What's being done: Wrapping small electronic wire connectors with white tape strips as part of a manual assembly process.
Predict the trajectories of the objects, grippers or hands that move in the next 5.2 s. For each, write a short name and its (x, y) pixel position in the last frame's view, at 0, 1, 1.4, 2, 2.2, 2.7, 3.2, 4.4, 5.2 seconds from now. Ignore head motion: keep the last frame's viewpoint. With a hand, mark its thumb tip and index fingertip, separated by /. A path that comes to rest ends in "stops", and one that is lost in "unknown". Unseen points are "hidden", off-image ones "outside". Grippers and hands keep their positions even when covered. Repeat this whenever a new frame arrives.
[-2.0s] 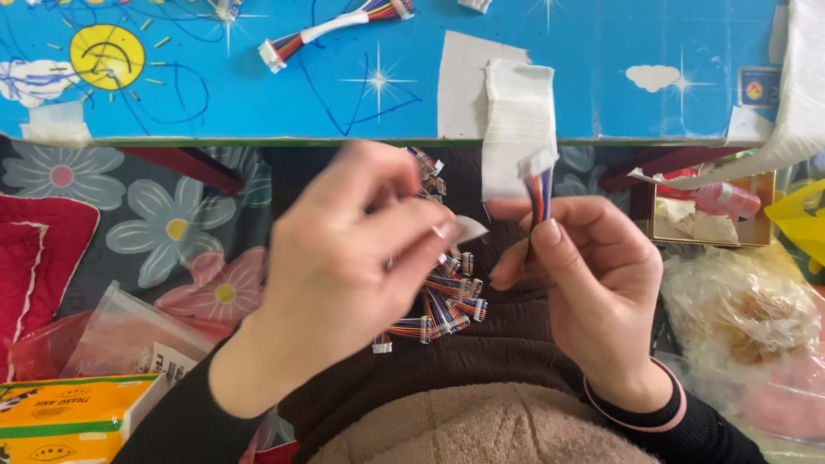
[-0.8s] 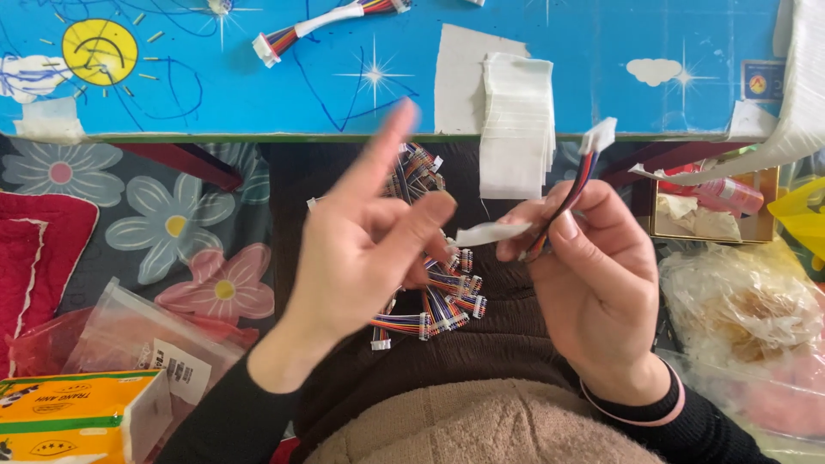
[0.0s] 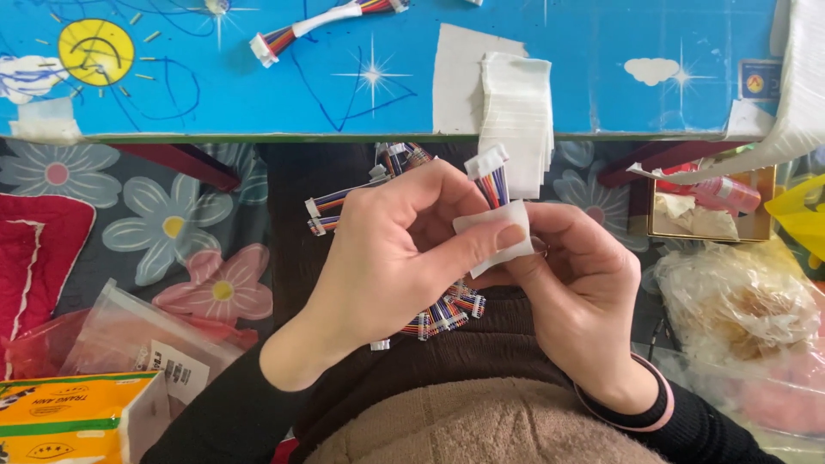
multicolored wire connector: (504, 219) (474, 265) (472, 278) (484, 286) (473, 285) (467, 279) (482, 274) (451, 54) (451, 54)
white tape strip: (494, 237) (473, 242) (473, 265) (480, 287) (479, 281) (466, 278) (481, 274) (460, 53) (460, 53)
left hand: (514, 238)/(483, 236) (491, 301)/(489, 279) (473, 297)/(457, 304) (475, 318)/(480, 291) (476, 329)/(473, 290) (477, 288)/(464, 268) (483, 278)/(470, 268) (460, 247)/(452, 232) (468, 269)/(473, 273)
right hand: (507, 239)/(501, 226) (495, 282)/(506, 274) (486, 299)/(526, 296) (486, 295)/(473, 287) (499, 280)/(496, 277) (483, 275)/(483, 275) (489, 278)/(496, 272) (438, 271)/(447, 260) (479, 294)/(471, 304)

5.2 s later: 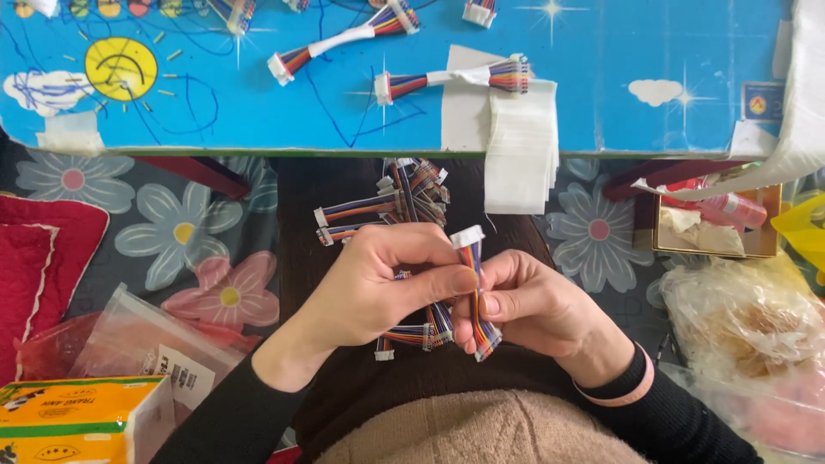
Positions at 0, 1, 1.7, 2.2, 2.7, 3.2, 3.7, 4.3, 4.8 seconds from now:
multicolored wire connector: (476, 294) (602, 161) (608, 161) (605, 162) (573, 205) (531, 234) (499, 229) (508, 240) (485, 244)
white tape strip: hidden hidden hidden (525, 224) (477, 244) (483, 246) (486, 244) (499, 241) (486, 251)
left hand: (472, 282)/(477, 286) (530, 147)/(547, 137) (526, 149)/(555, 142) (518, 284)/(527, 261) (497, 252)/(457, 223) (474, 250)/(457, 255) (505, 235)/(477, 262) (477, 236)/(467, 252) (487, 252)/(483, 261)
right hand: (483, 306)/(475, 316) (594, 185)/(587, 173) (600, 184)/(591, 173) (601, 184)/(594, 172) (571, 224)/(564, 220) (537, 249)/(527, 235) (510, 258)/(498, 234) (525, 253)/(528, 244) (518, 253)/(509, 238)

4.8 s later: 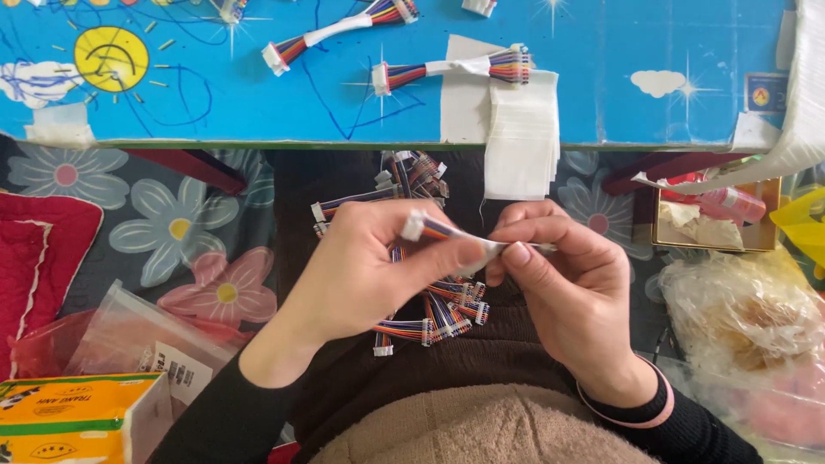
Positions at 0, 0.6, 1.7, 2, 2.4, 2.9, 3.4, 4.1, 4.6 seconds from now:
white tape strip: (481, 251) (459, 269) (461, 233) (464, 233) (463, 233) (457, 234) (466, 245) (462, 239) (461, 234)
left hand: (481, 252)/(478, 261) (463, 234)/(465, 277) (499, 254)/(465, 252) (490, 255)/(474, 248) (487, 251)/(472, 252) (479, 248)/(469, 255) (492, 260)/(476, 263) (479, 252)/(466, 254) (474, 260)/(429, 167)
right hand: (513, 253)/(504, 238) (492, 258)/(485, 244) (500, 253)/(492, 236) (503, 248)/(497, 237) (501, 245)/(498, 236) (497, 240)/(492, 234) (500, 241)/(498, 237) (500, 247)/(492, 229) (488, 246)/(487, 232)

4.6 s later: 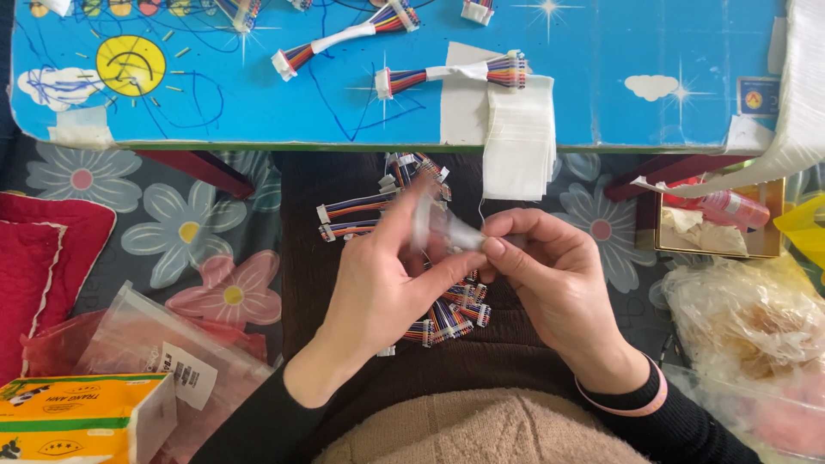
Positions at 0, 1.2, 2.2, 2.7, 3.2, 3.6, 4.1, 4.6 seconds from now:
multicolored wire connector: (472, 238) (460, 280) (471, 273) (467, 137) outside stops
white tape strip: (464, 236) (459, 280) (471, 274) hidden hidden hidden outside outside
multicolored wire connector: hidden hidden hidden hidden hidden (424, 230) (481, 235) (600, 156)
left hand: (477, 261)/(434, 171) (464, 315)/(463, 280) (476, 273)/(434, 281) (565, 14)/(532, 54) (408, 229)/(394, 234) (414, 207)/(424, 192) (496, 251)/(517, 216) (549, 125)/(550, 140)
right hand: (491, 247)/(490, 234) (478, 271)/(474, 268) (478, 283)/(476, 270) (432, 219)/(439, 217) (419, 199)/(423, 200) (440, 246)/(433, 254) (502, 256)/(483, 257) (597, 179)/(585, 176)

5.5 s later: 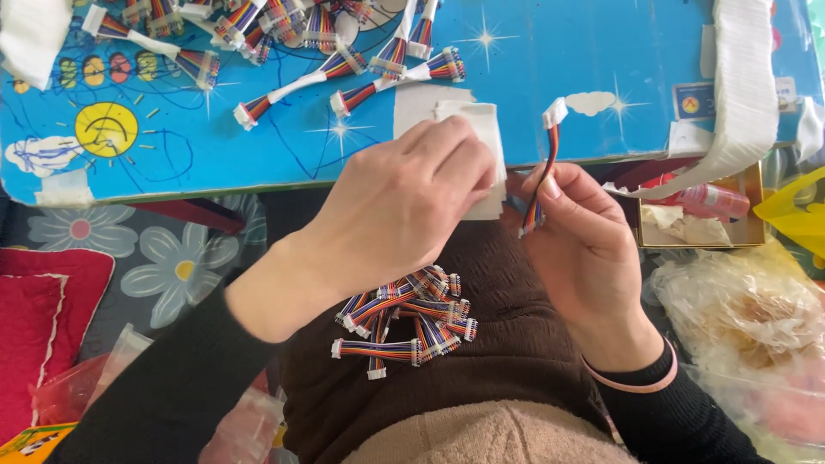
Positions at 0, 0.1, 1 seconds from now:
multicolored wire connector: (547, 168) (547, 170) (490, 245)
left hand: (481, 171)/(469, 189) (490, 173)/(507, 131) (449, 284)/(418, 190)
right hand: (547, 187)/(535, 187) (546, 189)/(537, 186) (498, 259)/(486, 262)

